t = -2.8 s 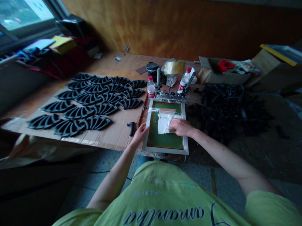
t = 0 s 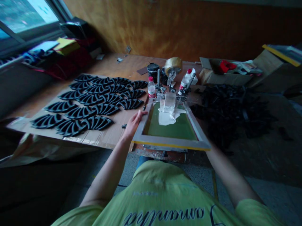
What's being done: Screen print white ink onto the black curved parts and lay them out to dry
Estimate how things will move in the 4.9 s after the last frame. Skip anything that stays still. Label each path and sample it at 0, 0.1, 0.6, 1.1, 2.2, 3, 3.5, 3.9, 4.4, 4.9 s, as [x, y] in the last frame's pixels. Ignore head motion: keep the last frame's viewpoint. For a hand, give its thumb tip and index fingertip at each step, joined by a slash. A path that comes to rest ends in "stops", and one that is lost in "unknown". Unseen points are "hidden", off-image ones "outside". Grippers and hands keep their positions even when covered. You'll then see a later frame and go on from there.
hinged printing screen with green mesh: [170, 123] [167, 128] [165, 128] [165, 128] [181, 86] [181, 86] [181, 87] [165, 128] stops
small ink squeegee: [170, 102] [170, 102] [166, 128] [166, 133] hidden hidden hidden [169, 111] [168, 133] [166, 118]
black curved part: hidden hidden hidden hidden [156, 129] [122, 128] [120, 130] stops
black curved part: hidden hidden hidden hidden hidden [191, 117] [166, 128] hidden hidden hidden
left hand: [142, 111]/[147, 113] [147, 122]/[146, 118] [149, 128]/[147, 124] [149, 128]/[148, 123] [164, 128]/[166, 133] [128, 125]/[127, 131] [133, 86]/[146, 88] [148, 127]/[146, 121] stops
right hand: [184, 120]/[181, 117] [185, 113]/[184, 108] [170, 129]/[167, 130] [168, 132]/[165, 132] [163, 129]/[163, 129] [196, 121]/[193, 117] [172, 128]/[168, 125] [177, 112]/[178, 103] [172, 132]/[170, 134] [168, 124]/[165, 120]

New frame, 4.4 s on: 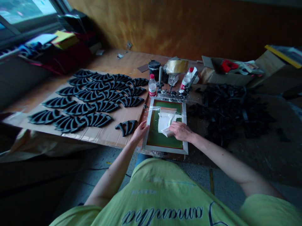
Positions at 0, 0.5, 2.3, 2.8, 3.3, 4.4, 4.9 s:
hinged printing screen with green mesh: [166, 126] [166, 126] [185, 83] [185, 83] [167, 126] [166, 127] [182, 89]
small ink squeegee: [168, 131] [167, 116] hidden hidden [170, 109] [166, 112] hidden
black curved part: hidden hidden [211, 127] [166, 126] hidden hidden [169, 126]
right hand: [172, 131]/[170, 132] [168, 123]/[166, 118] [210, 121]/[210, 125] [173, 129]/[166, 125] [175, 125]/[175, 115] [168, 119]/[166, 112] [177, 121]/[181, 122]

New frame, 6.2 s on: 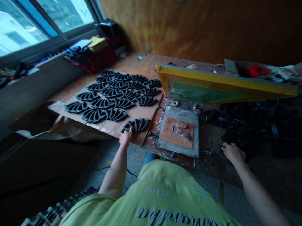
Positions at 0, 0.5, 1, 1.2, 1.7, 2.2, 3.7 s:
hinged printing screen with green mesh: [210, 88] [210, 88] [210, 88] [210, 88] [210, 88] [186, 127] [182, 129]
black curved part: [147, 124] [147, 123] [153, 112] [150, 111] stops
black curved part: [143, 124] [142, 123] [148, 111] [145, 110] stops
black curved part: [137, 124] [136, 122] [143, 109] [141, 109] stops
black curved part: [132, 125] [129, 124] [137, 109] [135, 108] [136, 109] stops
black curved part: [126, 129] [125, 128] [133, 111] stops
black curved part: hidden [224, 148] [223, 138] [209, 130] [179, 127] hidden hidden
left hand: [132, 128]/[128, 134] [146, 129]/[140, 126] [149, 119]/[146, 115] [146, 118]/[142, 113] [153, 96]/[153, 95] [158, 111]/[162, 115] [160, 122]/[160, 119]
right hand: [220, 148]/[222, 148] [226, 143]/[229, 143] [226, 137]/[226, 136] [210, 134]/[209, 132] [180, 131]/[176, 126] unknown

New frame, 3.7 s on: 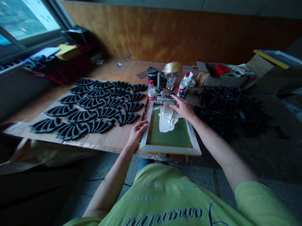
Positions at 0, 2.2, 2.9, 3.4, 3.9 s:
hinged printing screen with green mesh: [169, 128] [169, 127] [167, 129] [166, 129] [181, 95]
small ink squeegee: [168, 109] [168, 109] [170, 132] [168, 118] hidden
left hand: [148, 124]/[148, 122] [145, 121]/[148, 121] [149, 130]/[148, 127] [150, 129]/[147, 125] [138, 92]/[147, 95]
right hand: [172, 105]/[173, 96] [187, 120]/[185, 119] [173, 132]/[170, 133] [168, 124]/[165, 119] [179, 121]/[181, 122]

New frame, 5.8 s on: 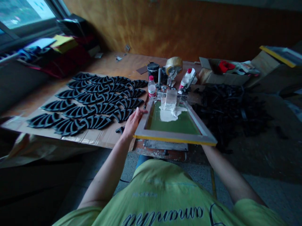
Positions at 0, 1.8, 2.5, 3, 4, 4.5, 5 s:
hinged printing screen with green mesh: [172, 120] [184, 89] [183, 85] [183, 85] [183, 85] [183, 85] [171, 123]
black curved part: hidden [168, 126] [128, 127] [116, 133] [122, 131] [120, 134] [120, 134]
black curved part: hidden hidden hidden hidden [201, 125] [167, 128] hidden
left hand: [139, 109]/[147, 113] [137, 88]/[147, 90] [131, 123]/[134, 127] [120, 133]/[117, 139] [121, 126]/[118, 131] [137, 93]/[141, 95] [142, 111]/[147, 113]
right hand: [184, 120]/[182, 117] [175, 125]/[179, 124] [194, 125]/[194, 122] [223, 134]/[224, 134] [201, 128]/[198, 126] [168, 129]/[164, 126] [193, 111]/[189, 108]

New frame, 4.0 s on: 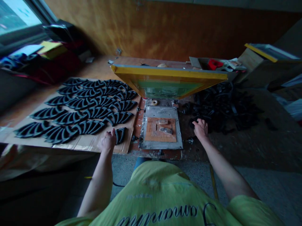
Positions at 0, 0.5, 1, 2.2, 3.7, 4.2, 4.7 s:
hinged printing screen with green mesh: [165, 83] [165, 83] [160, 121] [159, 127] [173, 83] [173, 83] [162, 121]
small ink squeegee: [160, 99] [160, 99] [160, 99] [156, 115] hidden hidden [155, 103]
black curved part: [115, 134] [105, 135] stops
black curved part: [193, 122] [159, 127] hidden hidden hidden [100, 139] [100, 139]
black curved part: hidden hidden hidden hidden [194, 132] [160, 127] hidden
left hand: [114, 129]/[111, 134] [125, 94]/[131, 96] [132, 112]/[139, 114] [143, 128]/[141, 123] unknown
right hand: [194, 125]/[191, 124] [162, 128]/[157, 126] [184, 109]/[181, 106] [159, 121]/[158, 116] [193, 134]/[192, 134] [163, 127]/[158, 126] [184, 109]/[181, 107]

